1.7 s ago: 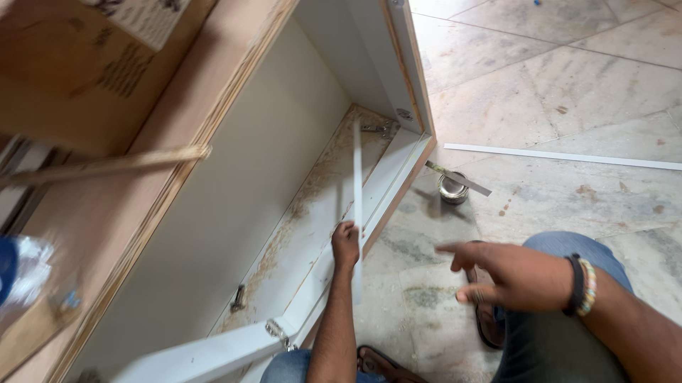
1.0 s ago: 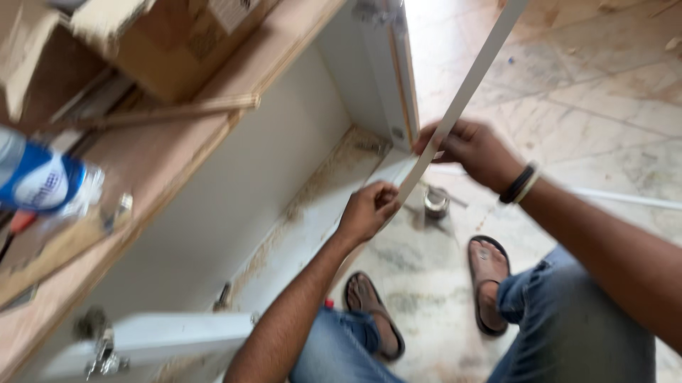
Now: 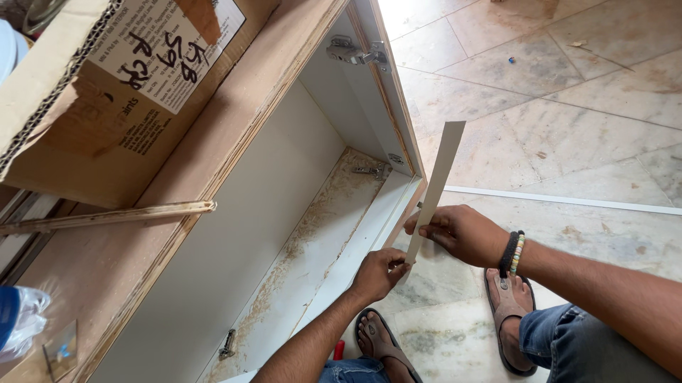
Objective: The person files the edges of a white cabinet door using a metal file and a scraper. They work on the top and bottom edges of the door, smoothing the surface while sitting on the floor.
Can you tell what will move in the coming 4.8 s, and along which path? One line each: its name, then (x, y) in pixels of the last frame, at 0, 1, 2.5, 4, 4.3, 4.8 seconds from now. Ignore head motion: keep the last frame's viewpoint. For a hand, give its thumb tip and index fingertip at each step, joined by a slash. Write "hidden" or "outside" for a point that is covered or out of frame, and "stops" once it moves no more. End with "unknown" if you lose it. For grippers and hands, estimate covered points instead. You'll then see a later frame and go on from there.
white edge banding strip: (436, 189) (360, 135) (423, 115) (422, 135) (415, 128) (407, 105)
left hand: (411, 267)/(410, 264) (400, 233)/(396, 227) (440, 160)/(439, 157) (387, 83)/(382, 79) (387, 82)/(379, 75) (391, 78)/(379, 71)
right hand: (422, 234)/(409, 228) (432, 240)/(425, 208) (440, 154)/(436, 153) (430, 151)/(426, 164) (425, 145)/(421, 158) (420, 128)/(413, 142)

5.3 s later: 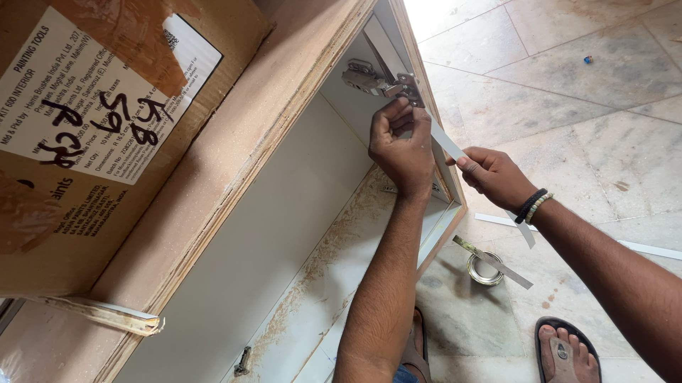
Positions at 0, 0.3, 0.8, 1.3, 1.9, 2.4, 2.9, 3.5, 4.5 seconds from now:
white edge banding strip: (438, 132) (432, 128) (427, 130) (424, 126) (421, 117) (417, 120) (415, 119) (412, 116) (409, 108)
left hand: (420, 110)/(405, 102) (415, 110)/(402, 102) (410, 110)/(398, 104) (406, 110)/(394, 102) (389, 53)/(370, 59) (380, 59)/(374, 62) (380, 56)/(372, 59) (373, 74)/(358, 78) (415, 119)/(409, 119)
right hand: (458, 158)/(447, 167) (459, 157)/(449, 163) (442, 164)/(441, 153) (438, 160)/(447, 150) (441, 155)/(448, 142) (438, 153)/(447, 142) (434, 155)/(444, 144) stops

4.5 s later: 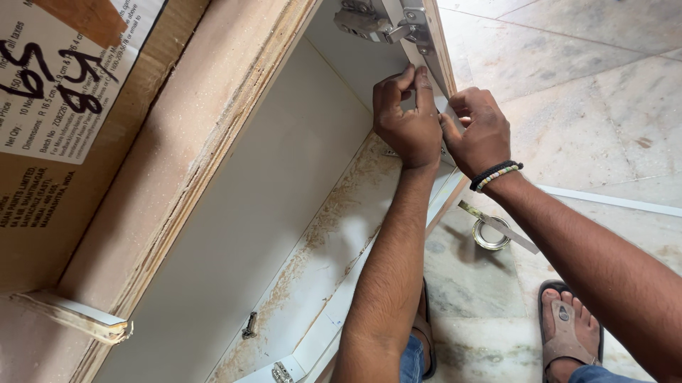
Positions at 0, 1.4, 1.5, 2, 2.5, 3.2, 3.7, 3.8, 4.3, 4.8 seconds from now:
white edge banding strip: (415, 59) (415, 60) (415, 62) (426, 86) (435, 103) (429, 106) (423, 115) stops
left hand: (422, 71)/(415, 72) (424, 78)/(390, 64) (423, 77)/(378, 62) (437, 107)/(386, 88) (446, 122)/(395, 96) (451, 136)/(405, 107) (451, 137)/(403, 109) (453, 144)/(403, 111) (450, 143)/(399, 114) (451, 141)/(403, 107)
right hand: (442, 116)/(453, 104) (430, 148)/(444, 104) (428, 151)/(442, 104) (448, 131)/(443, 106) (464, 162)/(464, 153) (448, 186)/(463, 164) (445, 185)/(460, 167) (444, 187)/(460, 167) (449, 176)/(459, 177) (450, 168)/(457, 167)

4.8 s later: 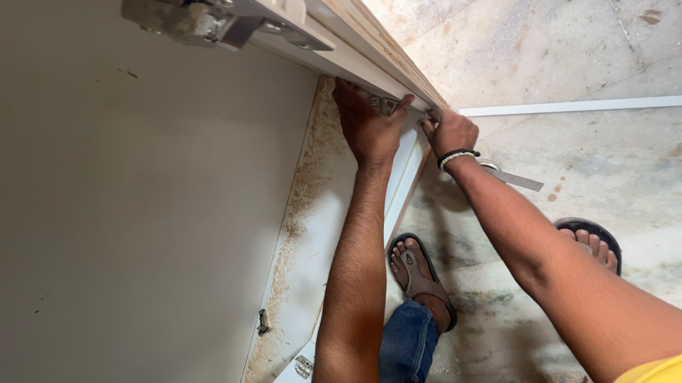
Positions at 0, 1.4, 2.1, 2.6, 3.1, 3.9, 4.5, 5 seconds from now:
white edge banding strip: (368, 72) (366, 53) (351, 34) (321, 76) stops
left hand: (412, 100)/(339, 72) (413, 103)/(343, 78) (349, 228)/(301, 173) outside/(505, 367) (471, 288)/(427, 229) (489, 308)/(443, 237) (482, 292)/(433, 226) (375, 98)/(289, 70)
right hand: (420, 121)/(428, 115) (413, 127)/(422, 108) (383, 115)/(384, 105) (360, 2)/outside outside unknown

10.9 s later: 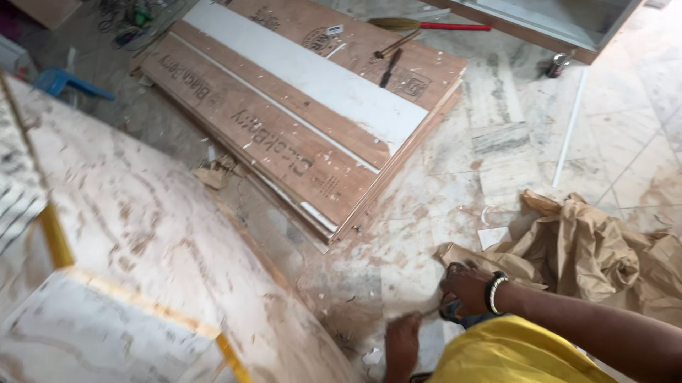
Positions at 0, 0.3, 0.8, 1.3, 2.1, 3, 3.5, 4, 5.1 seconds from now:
metal file with yellow-black handle: (432, 312) (458, 208) (568, 102) outside (594, 28) outside outside outside outside
left hand: (418, 321)/(419, 317) (434, 208)/(428, 202) (554, 143)/(551, 154) (578, 11)/(574, 24) outside outside outside outside (567, 65)/(565, 50)
right hand: (456, 313)/(444, 295) (491, 230)/(489, 230) (555, 123)/(544, 127) (628, 3)/(620, 9) (597, 41)/(593, 47) outside outside outside outside

